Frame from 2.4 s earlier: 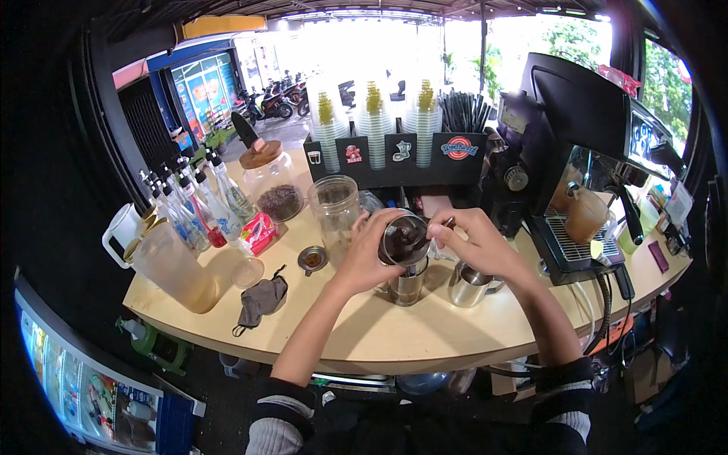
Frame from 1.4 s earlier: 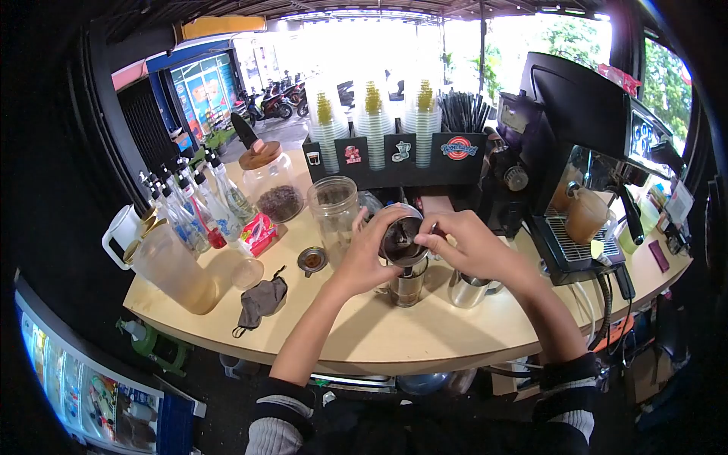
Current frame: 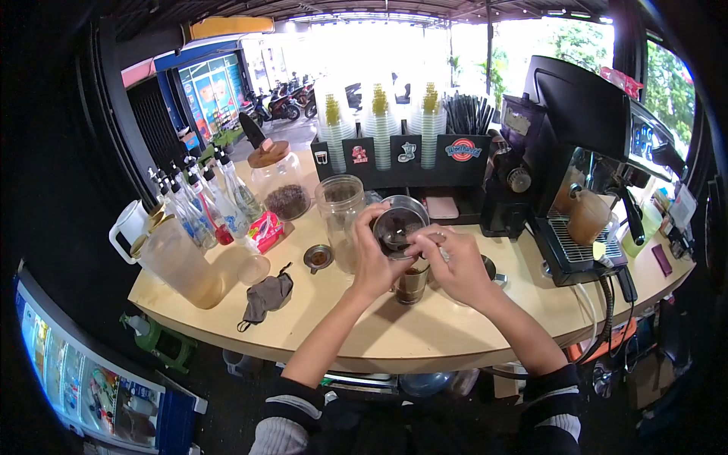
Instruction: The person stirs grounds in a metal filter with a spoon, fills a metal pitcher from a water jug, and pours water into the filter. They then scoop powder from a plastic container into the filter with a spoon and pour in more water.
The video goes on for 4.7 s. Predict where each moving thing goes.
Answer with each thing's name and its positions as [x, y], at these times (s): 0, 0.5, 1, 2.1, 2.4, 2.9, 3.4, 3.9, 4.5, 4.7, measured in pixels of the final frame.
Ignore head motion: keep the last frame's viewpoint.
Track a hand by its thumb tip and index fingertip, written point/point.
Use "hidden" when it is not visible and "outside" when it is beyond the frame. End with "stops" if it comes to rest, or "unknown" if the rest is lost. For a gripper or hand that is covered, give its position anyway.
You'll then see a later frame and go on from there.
metal coffee drip filter: [399, 227] [396, 225] [404, 227] [410, 238] stops
metal spoon: [412, 238] [497, 263] [442, 297] [444, 306] stops
small steel pitcher: [487, 271] [487, 271] [487, 271] [475, 273] [482, 246] [462, 202] [444, 195] [445, 194] [437, 192] [439, 191]
left hand: [417, 248]/[380, 211] [405, 251]/[384, 201] [407, 248]/[392, 202] [415, 264]/[403, 212] [416, 264]/[401, 213] [416, 263]/[402, 213] [417, 264]/[401, 213] [416, 265]/[400, 214] [419, 259]/[398, 212] [418, 258]/[398, 213]
right hand: [424, 237]/[417, 236] [494, 263]/[488, 259] [456, 319]/[446, 309] [501, 267]/[501, 275] [511, 234]/[513, 244] [485, 187]/[495, 193] [461, 182]/[475, 185] [460, 180]/[475, 182] [448, 176]/[460, 175] [449, 173]/[461, 172]

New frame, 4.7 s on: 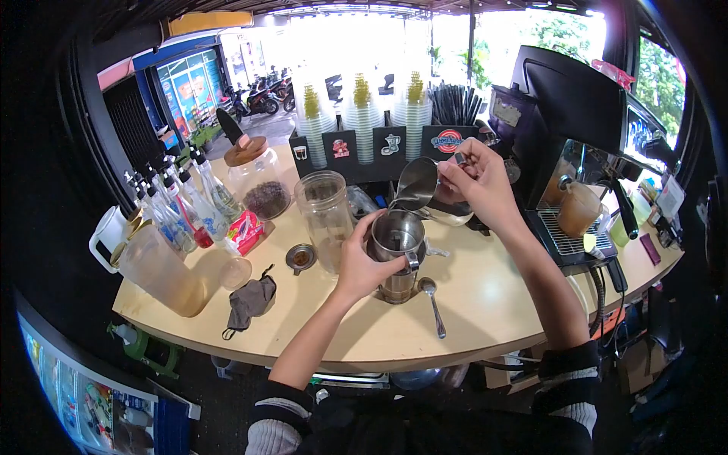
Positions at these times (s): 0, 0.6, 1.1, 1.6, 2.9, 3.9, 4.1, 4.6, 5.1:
metal coffee drip filter: [397, 238] [393, 231] [393, 228] [390, 225] [393, 242] stops
small steel pitcher: [430, 188] [448, 195] [479, 242] [484, 265] [471, 268] stops
clear plastic container of coffee powder: [325, 216] [325, 216] [325, 216] [325, 216] [325, 216] [267, 246] [254, 250] [245, 254] [245, 257]
left hand: [407, 258]/[384, 211] [399, 257]/[378, 205] [398, 254]/[385, 201] [396, 251]/[378, 199] [392, 267]/[367, 217] [290, 264]/[251, 220] [279, 264]/[240, 229] [267, 260]/[228, 236] [269, 263]/[230, 236]
right hand: [439, 168]/[452, 166] [462, 177]/[475, 179] [501, 224]/[508, 231] [507, 253]/[511, 257] [508, 254]/[505, 262] [273, 280]/[265, 268] [248, 283]/[242, 272] [272, 256]/[268, 238] [261, 260]/[255, 237]

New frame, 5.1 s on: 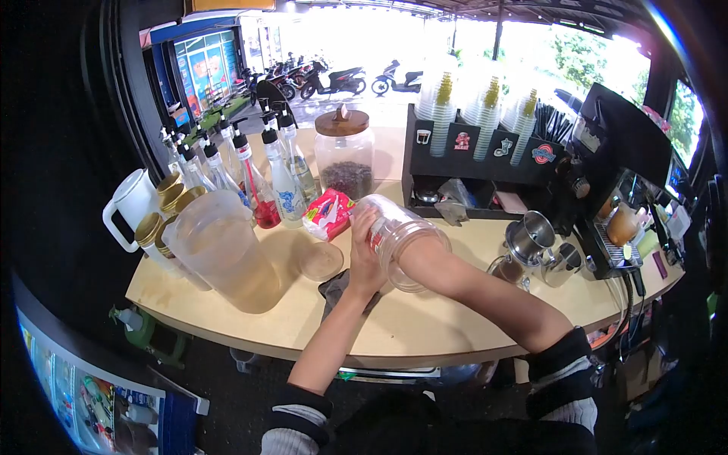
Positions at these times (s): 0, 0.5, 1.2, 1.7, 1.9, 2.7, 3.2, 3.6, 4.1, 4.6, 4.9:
clear plastic container of coffee powder: [398, 241] [396, 242] [403, 225] [404, 227] [400, 216] [453, 209] stops
white plastic spoon: hidden hidden [424, 234] [453, 209] [497, 202] [568, 229] [564, 224] [559, 224] [556, 235] [556, 233] [557, 229]
left hand: [409, 251]/[373, 215] [414, 259]/[373, 215] [404, 253]/[370, 208] [407, 256]/[372, 208] [414, 251]/[373, 207] [475, 240]/[435, 210] stops
right hand: [388, 247]/[377, 219] [390, 257]/[376, 226] [444, 234]/[437, 228] [483, 216]/[480, 212] [528, 210]/[523, 206] [587, 240]/[584, 231] [582, 237]/[580, 224] [578, 237]/[574, 225] [575, 249]/[571, 232] stops

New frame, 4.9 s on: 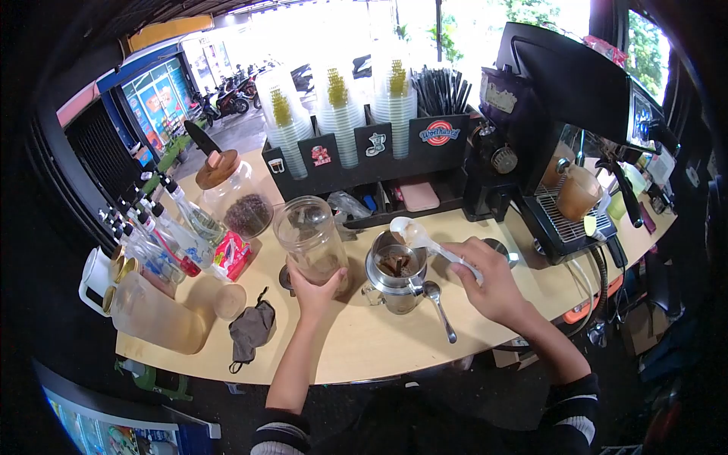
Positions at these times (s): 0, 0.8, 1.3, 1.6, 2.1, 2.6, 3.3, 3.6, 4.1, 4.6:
small steel pitcher: [496, 251] [496, 251] [496, 251] [496, 251] [489, 267] [483, 262] [447, 232] stops
white plastic spoon: [431, 246] [313, 227] hidden hidden hidden hidden hidden hidden hidden hidden
left hand: [344, 269]/[302, 246] [302, 273]/[266, 247] [369, 295]/[346, 265] [407, 286]/[382, 226] [410, 290]/[385, 242] [403, 292]/[382, 252] stops
right hand: [458, 267]/[445, 245] [323, 217]/[320, 207] [510, 240]/[509, 228] [512, 258]/[507, 256] [509, 259]/[513, 265] [509, 237]/[515, 241] [469, 197]/[482, 196] [462, 197]/[478, 192] [459, 196]/[476, 192] [465, 190]/[482, 187]

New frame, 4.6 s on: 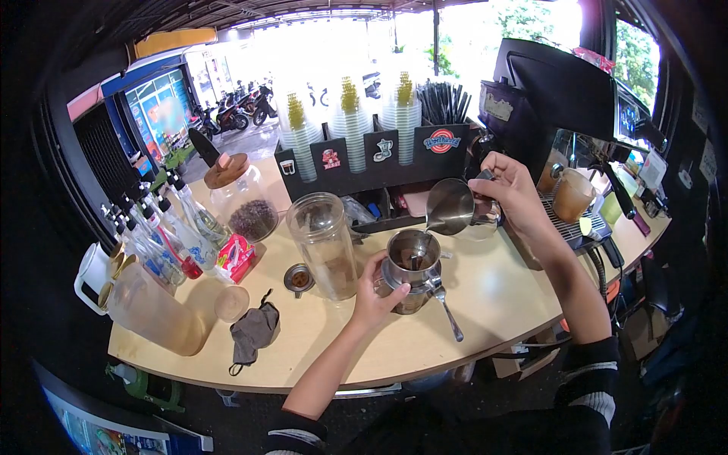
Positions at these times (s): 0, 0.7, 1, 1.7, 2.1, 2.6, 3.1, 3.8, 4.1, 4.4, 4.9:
metal coffee drip filter: [412, 258] [412, 258] [412, 258] [412, 258] [412, 258] [412, 258] [412, 258] [411, 259] [413, 258] [410, 251] [407, 241]
metal spoon: [448, 313] [448, 313] [448, 313] [448, 313] [448, 313] [480, 238] [423, 248] [434, 240] [438, 245] [437, 250] [437, 256]
small steel pitcher: [458, 208] [453, 197] [455, 203] [484, 266] [495, 270] stops
left hand: [409, 286]/[389, 251] [410, 285]/[391, 251] [410, 286]/[391, 252] [409, 286]/[391, 251] [409, 287]/[390, 250] [408, 286]/[389, 250] [407, 285]/[389, 251] [414, 284]/[388, 235] [427, 282]/[402, 235] [420, 278]/[401, 223] [414, 276]/[396, 212]
right hand: [471, 181]/[486, 178] [464, 173]/[477, 170] [470, 180]/[484, 181] [505, 252]/[512, 258] [452, 309]/[463, 307] [493, 253]/[497, 252] [432, 242]/[428, 238] [447, 238]/[438, 233] [449, 244]/[439, 240] [449, 249]/[439, 241] [447, 259]/[438, 252]

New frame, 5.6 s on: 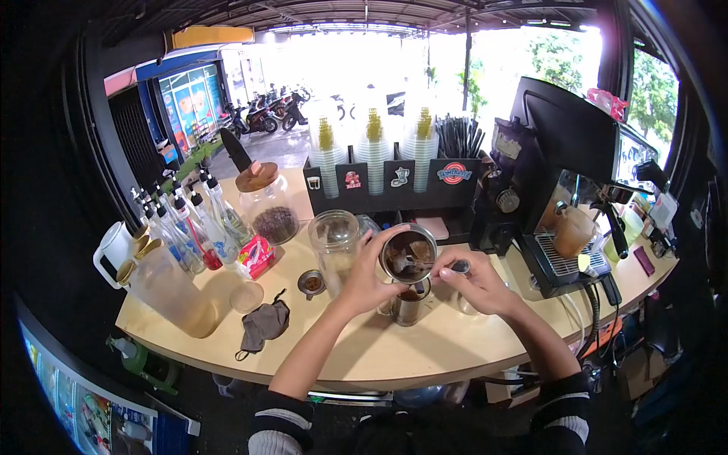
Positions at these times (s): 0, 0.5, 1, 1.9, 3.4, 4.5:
right hand: [442, 272]/[434, 273] [444, 269]/[432, 271] [442, 281]/[431, 276] [445, 272]/[433, 268] [444, 262]/[434, 266] [444, 256]/[434, 260]

